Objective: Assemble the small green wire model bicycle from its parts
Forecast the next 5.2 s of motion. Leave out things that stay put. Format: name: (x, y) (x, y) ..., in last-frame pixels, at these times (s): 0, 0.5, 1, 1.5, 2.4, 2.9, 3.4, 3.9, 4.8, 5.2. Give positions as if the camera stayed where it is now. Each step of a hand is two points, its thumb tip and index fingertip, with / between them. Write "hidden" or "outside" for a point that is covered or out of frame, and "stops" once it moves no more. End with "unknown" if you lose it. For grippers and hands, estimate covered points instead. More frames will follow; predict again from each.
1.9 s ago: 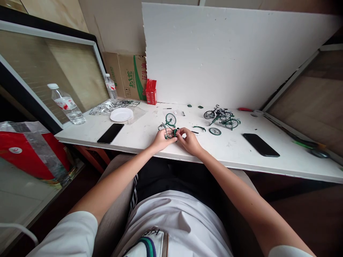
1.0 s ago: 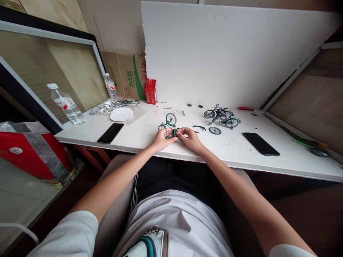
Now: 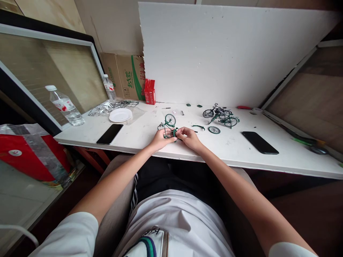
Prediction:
small black screwdriver: (195, 131) (195, 131) (195, 131) hidden hidden hidden hidden (191, 130) (189, 122) (186, 124)
left hand: (178, 140)/(175, 130) (178, 140)/(175, 131) (180, 139)/(177, 132) (180, 138)/(180, 134) (180, 138)/(180, 134) (180, 138)/(180, 134) (180, 138)/(180, 134) (181, 137)/(180, 135) (180, 137)/(180, 135) (179, 135)/(180, 132)
right hand: (176, 132)/(178, 135) (176, 132)/(177, 135) (176, 132)/(178, 134) (178, 131)/(179, 133) (178, 131)/(179, 133) (178, 131)/(179, 132) (178, 131)/(179, 132) (191, 125)/(190, 128) (193, 118)/(192, 120) (187, 123)/(186, 124)

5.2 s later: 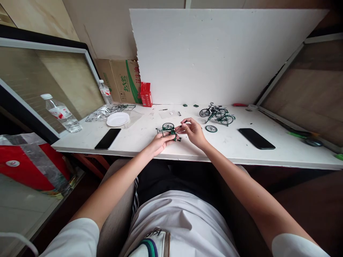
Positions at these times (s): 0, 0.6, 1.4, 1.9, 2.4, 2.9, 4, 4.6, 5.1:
small black screwdriver: (182, 125) (180, 126) (180, 126) (179, 127) (178, 128) (178, 128) (178, 132) stops
right hand: (183, 123)/(182, 124) (180, 126)/(180, 126) (180, 126)/(179, 127) (178, 128)/(178, 129) (179, 127)/(174, 123) (179, 127)/(175, 124) (177, 131)/(182, 138) (178, 133)/(181, 134) (177, 134)/(181, 137)

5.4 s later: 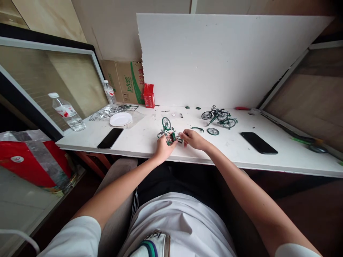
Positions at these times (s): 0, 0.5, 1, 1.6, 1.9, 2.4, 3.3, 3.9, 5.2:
green model bicycle frame with one wheel: (167, 131) (167, 132) (167, 132) (167, 131) (166, 131) (164, 130) (157, 128) (164, 130) (164, 130)
small black screwdriver: (181, 135) (182, 135) (182, 136) (183, 135) (183, 135) (191, 132) (196, 135) stops
left hand: (178, 141)/(174, 134) (178, 141)/(173, 134) (178, 142)/(174, 136) (176, 141)/(173, 134) (177, 141)/(173, 133) (177, 136)/(171, 131) (161, 126)/(164, 128) (170, 140)/(170, 129) (174, 139)/(173, 135)
right hand: (179, 133)/(184, 139) (182, 137)/(183, 138) (180, 136)/(184, 140) (179, 135)/(184, 140) (180, 134)/(184, 139) (191, 131)/(193, 132) (170, 145)/(169, 145) (171, 143)/(172, 137) (175, 139)/(172, 137)

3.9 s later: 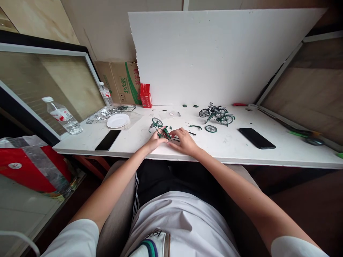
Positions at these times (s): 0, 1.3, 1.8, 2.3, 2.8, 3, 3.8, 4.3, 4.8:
green model bicycle frame with one wheel: (161, 129) (162, 130) (163, 127) (167, 125) (170, 126) (173, 123) (166, 127) (167, 125) (168, 125)
right hand: (169, 142)/(169, 136) (172, 138)/(170, 136) (171, 140)/(170, 136) (173, 134)/(173, 134) (175, 132)/(176, 133) (177, 130)/(179, 131) (173, 136)/(171, 135) (172, 137)/(169, 134) (173, 138)/(169, 133)

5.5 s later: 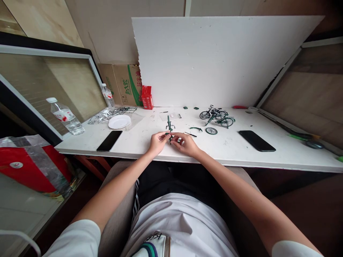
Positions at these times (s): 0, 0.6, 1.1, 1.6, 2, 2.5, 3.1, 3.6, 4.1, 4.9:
green model bicycle frame with one wheel: (169, 127) (168, 127) (168, 127) (168, 127) (166, 127) (165, 127) (162, 125) (157, 125) (161, 126) (168, 128)
left hand: (172, 135)/(171, 132) (170, 133)/(169, 130) (169, 133)/(169, 130) (171, 135)/(169, 129) (168, 133)/(166, 128) (167, 134)/(165, 128) (164, 131)/(161, 126) (162, 130)/(158, 126) (163, 132)/(159, 127) (167, 135)/(166, 129)
right hand: (173, 142)/(169, 133) (172, 142)/(170, 137) (172, 143)/(169, 144) (172, 141)/(168, 139) (175, 136)/(173, 137) (187, 128)/(187, 127) (178, 131)/(176, 129) (169, 129)/(169, 130) (174, 126)/(174, 126) (171, 133)/(170, 133)

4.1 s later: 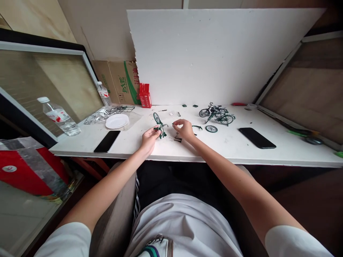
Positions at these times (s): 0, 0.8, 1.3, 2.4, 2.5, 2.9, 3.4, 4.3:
green model bicycle frame with one wheel: (160, 126) (168, 127) (169, 127) (169, 128) (169, 128) (160, 125) (154, 122) (155, 123)
left hand: (162, 131)/(158, 126) (167, 134)/(165, 128) (168, 135)/(166, 130) (169, 135)/(167, 131) (169, 134)/(166, 131) (160, 128)/(157, 127) (154, 127)/(152, 125) (154, 127)/(152, 125)
right hand: (174, 125)/(173, 125) (170, 132)/(170, 133) (169, 134)/(169, 135) (168, 136)/(168, 136) (169, 135)/(168, 137) (180, 124)/(177, 130) (178, 130)/(177, 132) (181, 129)/(180, 130)

